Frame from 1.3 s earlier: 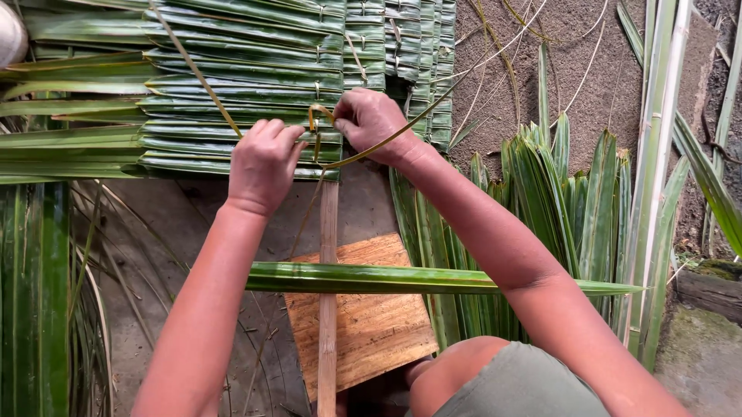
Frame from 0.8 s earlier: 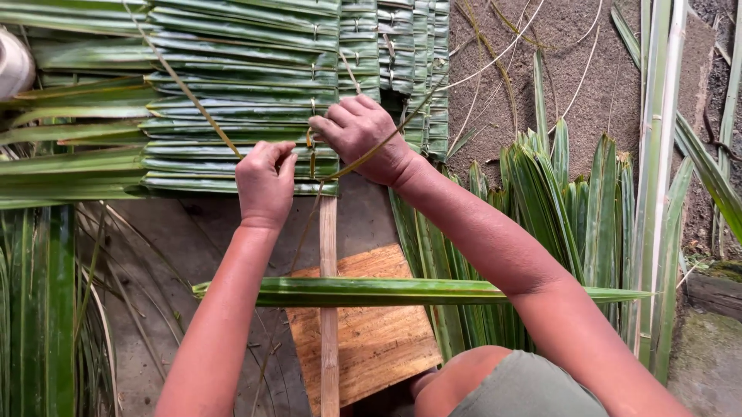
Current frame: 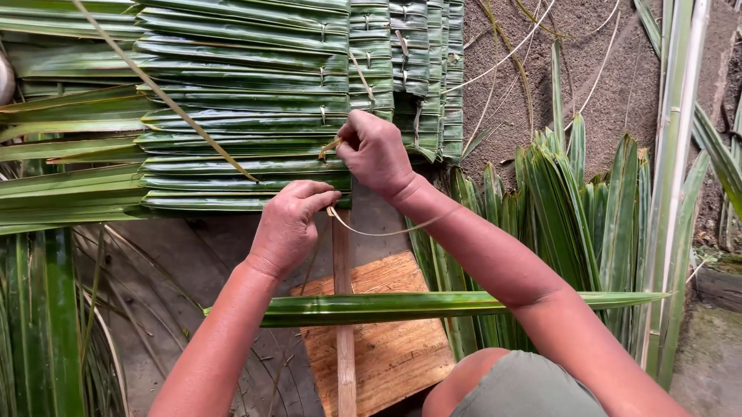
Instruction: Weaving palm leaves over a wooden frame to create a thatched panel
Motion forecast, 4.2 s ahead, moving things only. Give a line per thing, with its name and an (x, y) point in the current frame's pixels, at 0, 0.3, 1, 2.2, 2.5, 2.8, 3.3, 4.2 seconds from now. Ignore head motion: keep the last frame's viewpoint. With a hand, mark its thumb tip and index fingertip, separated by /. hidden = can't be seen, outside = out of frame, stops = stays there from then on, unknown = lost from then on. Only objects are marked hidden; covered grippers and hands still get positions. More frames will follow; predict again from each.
long thin binding strip: (388, 233) (423, 231) (416, 181) stops
left hand: (305, 203)/(336, 203) (308, 186)/(333, 188) (314, 156)/(315, 137) (312, 157)/(314, 141) (310, 156)/(314, 143) (307, 159)/(319, 153) (298, 164)/(314, 151) (294, 158)/(310, 139)
right hand: (341, 142)/(342, 136) (338, 142)/(338, 134) (331, 142)/(332, 133) (331, 135)/(330, 128) (335, 140)/(324, 126) (335, 145)/(317, 129) (322, 147)/(321, 136) (330, 140)/(338, 138)

